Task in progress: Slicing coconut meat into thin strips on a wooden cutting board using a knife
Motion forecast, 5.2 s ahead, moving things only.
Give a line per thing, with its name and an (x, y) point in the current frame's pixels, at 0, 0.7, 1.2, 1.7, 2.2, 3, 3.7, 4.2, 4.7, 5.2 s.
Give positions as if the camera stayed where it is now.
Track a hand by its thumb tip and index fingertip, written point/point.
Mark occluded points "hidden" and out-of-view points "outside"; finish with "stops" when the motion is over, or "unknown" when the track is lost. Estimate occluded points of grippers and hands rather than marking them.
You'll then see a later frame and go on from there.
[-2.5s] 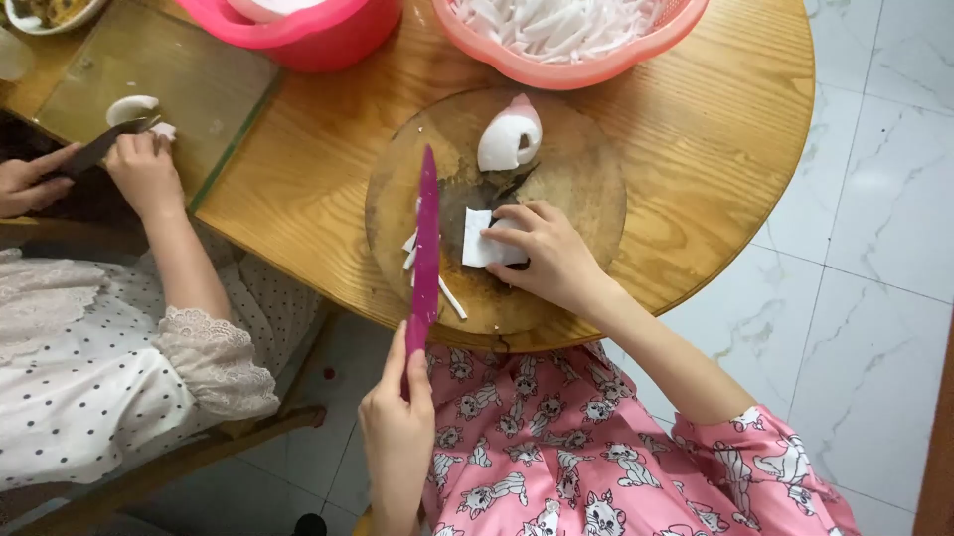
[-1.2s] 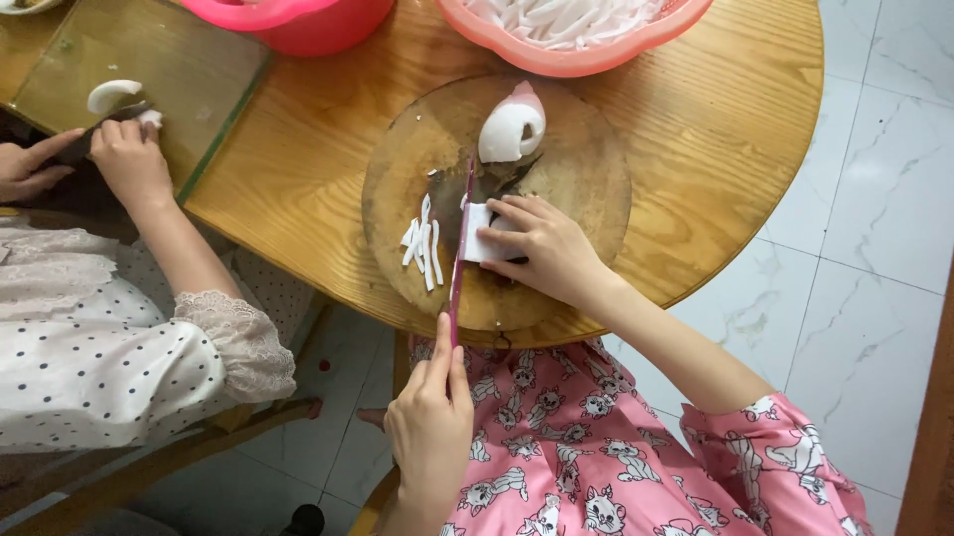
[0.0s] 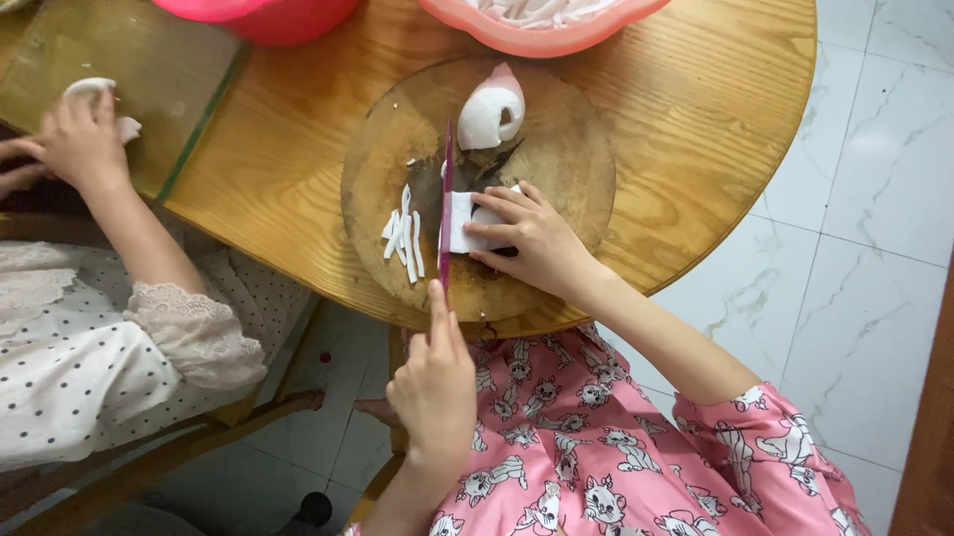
purple knife: (446, 223) (442, 231) (436, 225) (409, 228) (415, 244) (429, 246) (424, 238) (439, 235) (425, 233) (442, 227)
flat coconut meat piece: (474, 222) (478, 224) (478, 225) (470, 230) (464, 232) stops
left hand: (459, 324)/(433, 284) (438, 331)/(419, 290) (427, 318)/(407, 278) (402, 333)/(384, 294) (414, 355)/(395, 313) (439, 353)/(412, 310) (417, 340)/(399, 298) (453, 332)/(431, 285) (417, 333)/(401, 292) (457, 327)/(432, 283)
right hand: (473, 253)/(466, 234) (476, 254)/(471, 231) (474, 257)/(468, 223) (472, 270)/(462, 186) (473, 262)/(454, 237) (457, 265)/(457, 227) stops

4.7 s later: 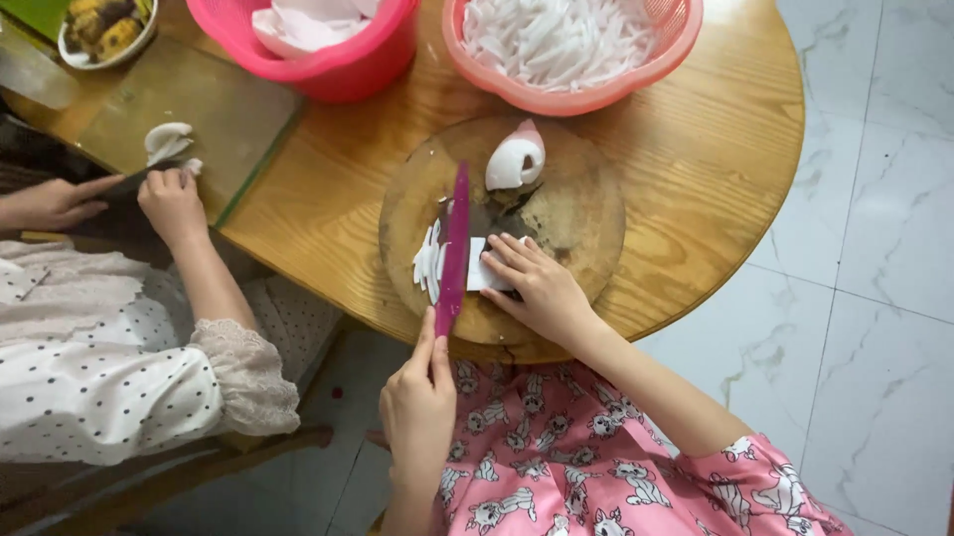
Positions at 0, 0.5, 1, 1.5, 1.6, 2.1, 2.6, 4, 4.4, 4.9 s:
purple knife: (455, 256) (470, 253) (449, 245) (473, 253) (470, 246) (465, 257) (473, 257) (471, 249) (461, 253) (479, 256)
left hand: (443, 346)/(430, 309) (479, 344)/(458, 302) (436, 341)/(424, 305) (481, 345)/(460, 302) (464, 329)/(444, 299) (458, 356)/(441, 316) (468, 345)/(444, 311) (477, 334)/(459, 300) (452, 347)/(436, 312) (493, 344)/(468, 306)

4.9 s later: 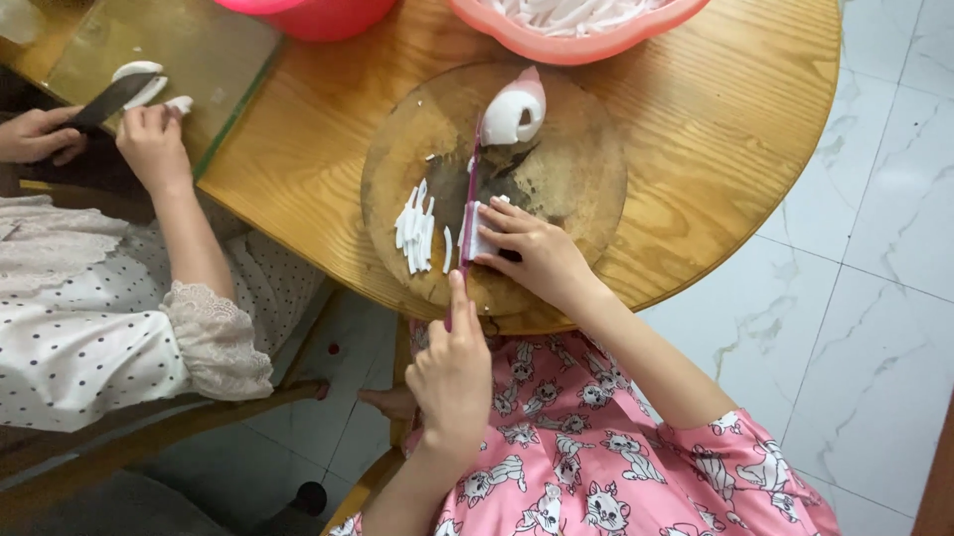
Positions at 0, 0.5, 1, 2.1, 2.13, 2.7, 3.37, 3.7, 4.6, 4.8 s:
purple knife: (467, 220) (424, 205) (452, 222) (428, 203) (430, 207) (461, 210) (463, 213) (471, 213) (466, 212) (470, 204)
left hand: (478, 314)/(453, 273) (414, 312)/(401, 276) (448, 318)/(429, 280) (418, 305)/(408, 273) (422, 307)/(409, 273) (453, 312)/(438, 275) (455, 313)/(439, 275) (481, 309)/(459, 269) (464, 309)/(451, 273) (473, 299)/(456, 264)

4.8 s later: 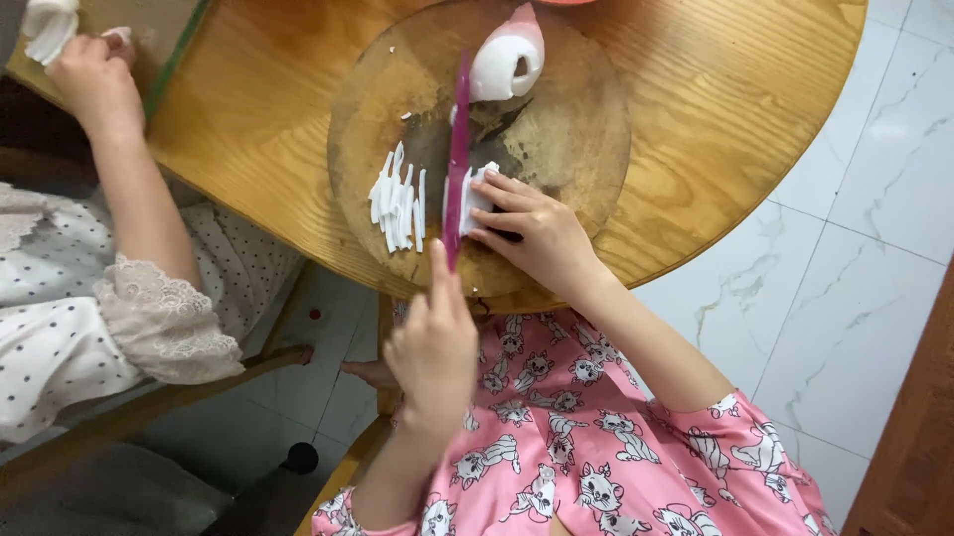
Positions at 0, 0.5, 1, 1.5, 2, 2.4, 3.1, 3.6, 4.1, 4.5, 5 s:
purple knife: (456, 176) (448, 177) (463, 177) (445, 183) (463, 179) (442, 182) (428, 185) (420, 187) (367, 184) (415, 189) (437, 196)
flat coconut meat piece: (475, 201) (474, 201) (477, 199) (478, 200) (479, 199) (479, 197) (465, 194) (458, 188) (453, 191) (457, 205) (459, 197)
left hand: (461, 285)/(441, 244) (437, 299)/(426, 256) (467, 290)/(448, 247) (433, 302)/(422, 257) (464, 294)/(446, 252) (431, 301)/(420, 256) (423, 293)/(405, 250) (413, 304)/(401, 262) (375, 311)/(350, 269) (413, 313)/(392, 270) (434, 314)/(410, 271)
right hand: (470, 231)/(468, 216) (472, 228)/(469, 214) (469, 229)/(468, 214) (479, 228)/(472, 216) (478, 229)/(473, 218) (477, 227)/(482, 189) (479, 222)/(477, 193) (449, 225)/(456, 207) (465, 227)/(424, 141) (455, 236)/(439, 164) (466, 227)/(460, 210)

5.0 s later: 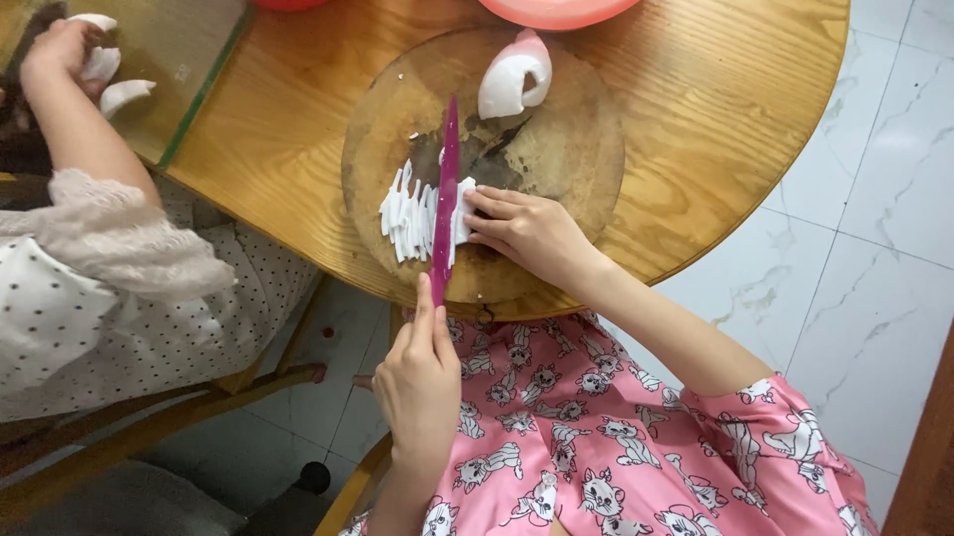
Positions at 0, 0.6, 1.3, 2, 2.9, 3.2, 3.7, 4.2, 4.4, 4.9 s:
purple knife: (444, 208) (436, 190) (428, 173) (440, 188) (427, 185) (443, 181) (454, 172) (426, 167) (447, 171) (459, 171)
left hand: (443, 319)/(419, 279) (421, 297)/(412, 260) (416, 275)/(406, 238) (426, 291)/(416, 253) (404, 276)/(406, 243) (424, 283)/(419, 246) (446, 277)/(421, 237) (415, 276)/(397, 237) (433, 278)/(421, 244) (440, 278)/(428, 242)

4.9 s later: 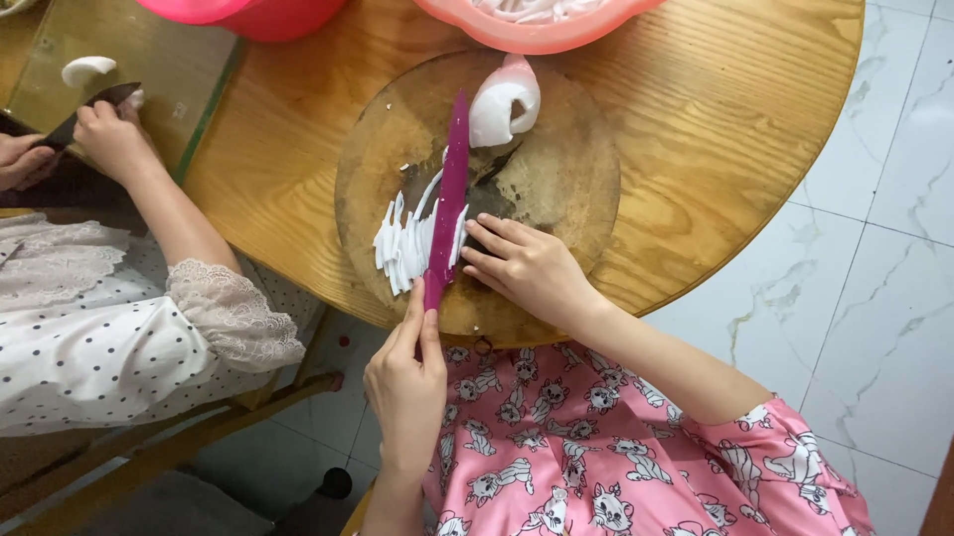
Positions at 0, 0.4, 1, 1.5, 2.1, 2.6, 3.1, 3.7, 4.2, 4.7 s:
purple knife: (449, 208) (441, 221) (410, 220) (416, 214) (402, 214) (383, 224) (399, 216) (330, 219) (392, 213) (363, 194)
thin coconut strip: hidden (453, 236) (424, 238) (434, 236) (423, 233) (415, 246) (431, 237) (435, 198) (430, 195) (424, 192)
left hand: (433, 319)/(421, 281) (410, 311)/(412, 280) (374, 323)/(385, 284) (383, 321)/(390, 282) (377, 325)/(379, 280) (363, 328)/(363, 283) (375, 321)/(378, 279) (326, 328)/(321, 291) (358, 308)/(367, 269) (347, 303)/(347, 266)
right hand: (467, 266)/(466, 253) (465, 263)/(462, 252) (442, 232)/(454, 158) (393, 242)/(387, 209) (390, 237)/(389, 228) (387, 247)/(376, 224) (385, 240)/(384, 232) (415, 236)/(405, 205) (396, 244)/(356, 224) (399, 252)/(391, 226)

